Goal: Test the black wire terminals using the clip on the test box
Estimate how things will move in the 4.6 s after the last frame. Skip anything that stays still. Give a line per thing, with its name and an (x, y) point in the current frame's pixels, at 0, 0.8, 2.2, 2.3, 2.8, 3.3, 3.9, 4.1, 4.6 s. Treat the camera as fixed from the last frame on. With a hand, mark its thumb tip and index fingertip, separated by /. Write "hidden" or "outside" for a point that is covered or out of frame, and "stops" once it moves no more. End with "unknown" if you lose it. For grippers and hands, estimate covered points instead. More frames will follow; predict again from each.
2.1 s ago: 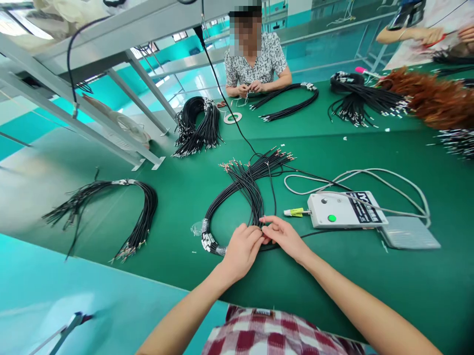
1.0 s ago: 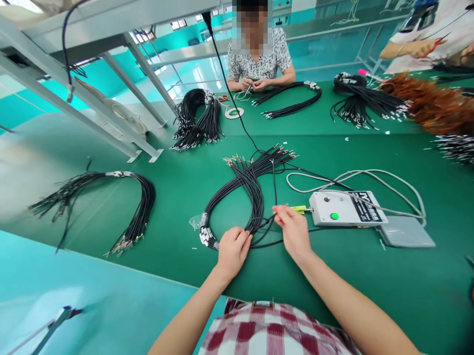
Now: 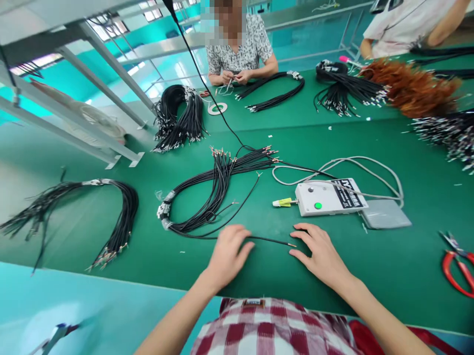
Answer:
taped bundle of black wires: (191, 183) (204, 178) (208, 179) (207, 179) (204, 179) (204, 177) (202, 179) (203, 178) (198, 179)
left hand: (245, 241)/(246, 232) (285, 224)/(283, 227) (281, 223)/(280, 228) (282, 224)/(280, 229) (280, 223)/(279, 227) (285, 226)/(286, 225) (279, 220)/(275, 225) (279, 220)/(277, 224) (274, 218)/(275, 224)
right hand: (293, 248)/(291, 237) (291, 214)/(290, 221) (289, 218)/(285, 220) (288, 220)/(284, 219) (284, 221)/(283, 225) (280, 226)/(282, 231) (283, 225)/(284, 232) (283, 224)/(284, 231) (285, 222)/(283, 223)

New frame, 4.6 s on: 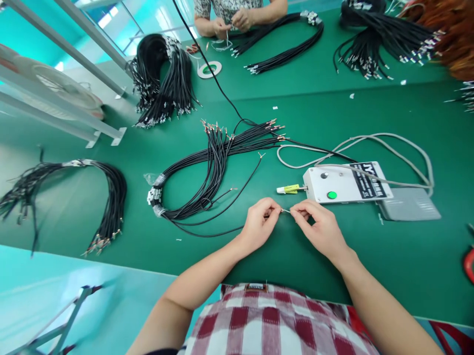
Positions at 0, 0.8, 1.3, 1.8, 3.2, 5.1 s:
taped bundle of black wires: (187, 162) (184, 164) (187, 163) (188, 163) (186, 163) outside
left hand: (280, 208)/(281, 214) (271, 197)/(270, 201) (272, 190)/(274, 195) (274, 190)/(275, 195) (268, 190)/(271, 195) unknown
right hand: (293, 213)/(291, 213) (298, 190)/(293, 187) (299, 187)/(298, 192) (299, 187)/(297, 191) (339, 211)/(335, 208) (290, 164)/(272, 162)

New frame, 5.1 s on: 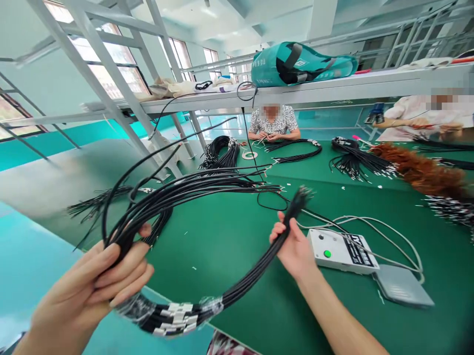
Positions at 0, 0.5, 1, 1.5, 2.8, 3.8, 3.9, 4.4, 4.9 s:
taped bundle of black wires: (174, 316) (190, 223) (188, 220) (196, 217) (216, 213) (216, 214) (216, 214) (211, 215) (203, 216)
left hand: (129, 234)/(139, 231) (199, 183)/(199, 187) (248, 271)/(246, 265) (241, 266)/(238, 271) (293, 256)/(287, 260) (286, 250)/(287, 254) (287, 249)/(287, 253) (283, 256)/(286, 261) (277, 244)/(277, 249)
right hand: (290, 215)/(280, 213) (300, 270)/(284, 268) (300, 285)/(295, 269) (299, 278)/(291, 266) (296, 253)/(293, 258) (293, 256)/(291, 261) (291, 259)/(290, 258) (294, 260)/(294, 261) (297, 244)/(294, 244)

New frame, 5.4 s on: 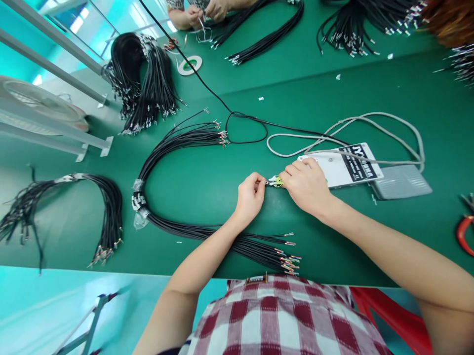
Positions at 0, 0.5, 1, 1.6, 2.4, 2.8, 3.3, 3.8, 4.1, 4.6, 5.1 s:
left hand: (265, 181)/(265, 186) (266, 182)/(266, 187) (260, 184)/(262, 188) (273, 235)/(275, 242) (265, 221)/(266, 214) (281, 218)/(280, 220) (280, 215)/(275, 220) (279, 213)/(274, 218) (276, 212)/(272, 206) (276, 212)/(271, 202) (274, 211)/(270, 199)
right hand: (287, 176)/(287, 182) (330, 193)/(323, 182) (328, 196)/(321, 189) (304, 221)/(298, 217) (285, 232)/(274, 234) (295, 206)/(289, 209) (290, 207)/(286, 212) (280, 208)/(280, 213) (285, 206)/(282, 211) (274, 209)/(273, 215) (272, 207)/(269, 209)

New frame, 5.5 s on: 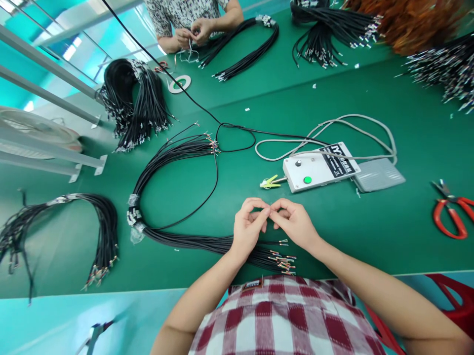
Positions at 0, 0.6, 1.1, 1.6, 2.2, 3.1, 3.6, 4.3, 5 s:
taped bundle of black wires: (134, 212) (134, 212) (128, 214) (131, 211) (132, 209) (116, 215) (119, 215) (127, 217) (122, 215)
left hand: (270, 208)/(267, 209) (265, 206)/(266, 211) (259, 198)/(263, 202) (254, 186)/(256, 190) (256, 185)/(258, 190) (220, 169)/(216, 159) (223, 184)/(224, 180) (252, 245)/(254, 248) (266, 215)/(271, 217)
right hand: (265, 211)/(269, 214) (280, 206)/(278, 202) (275, 194)/(276, 195) (274, 178)/(277, 185) (289, 182)/(283, 173) (299, 215)/(294, 200) (296, 216)/(290, 201) (295, 218)/(287, 210) (281, 206)/(278, 205)

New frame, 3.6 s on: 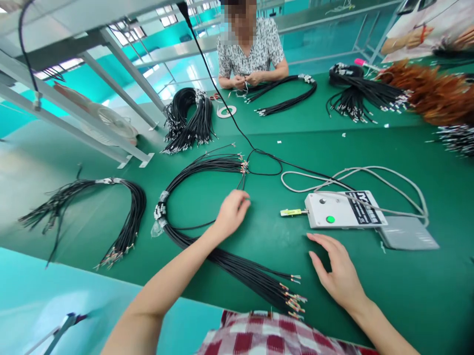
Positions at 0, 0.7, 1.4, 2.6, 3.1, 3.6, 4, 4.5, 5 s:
taped bundle of black wires: (161, 208) (167, 212) (175, 210) (180, 205) stops
left hand: (247, 203)/(249, 200) (264, 272)/(265, 276) (285, 243)/(289, 247) (286, 242)/(286, 244) (284, 239)/(285, 240) (283, 237)/(282, 240) (286, 237)/(280, 239) (284, 236)/(277, 238) (280, 235)/(275, 237)
right hand: (313, 253)/(309, 236) (312, 255)/(305, 245) (303, 238)/(299, 237) (296, 238)/(295, 241) (294, 239)/(292, 239) (288, 237)/(287, 242) (291, 235)/(288, 240) (283, 230)/(281, 233) (284, 235)/(281, 234)

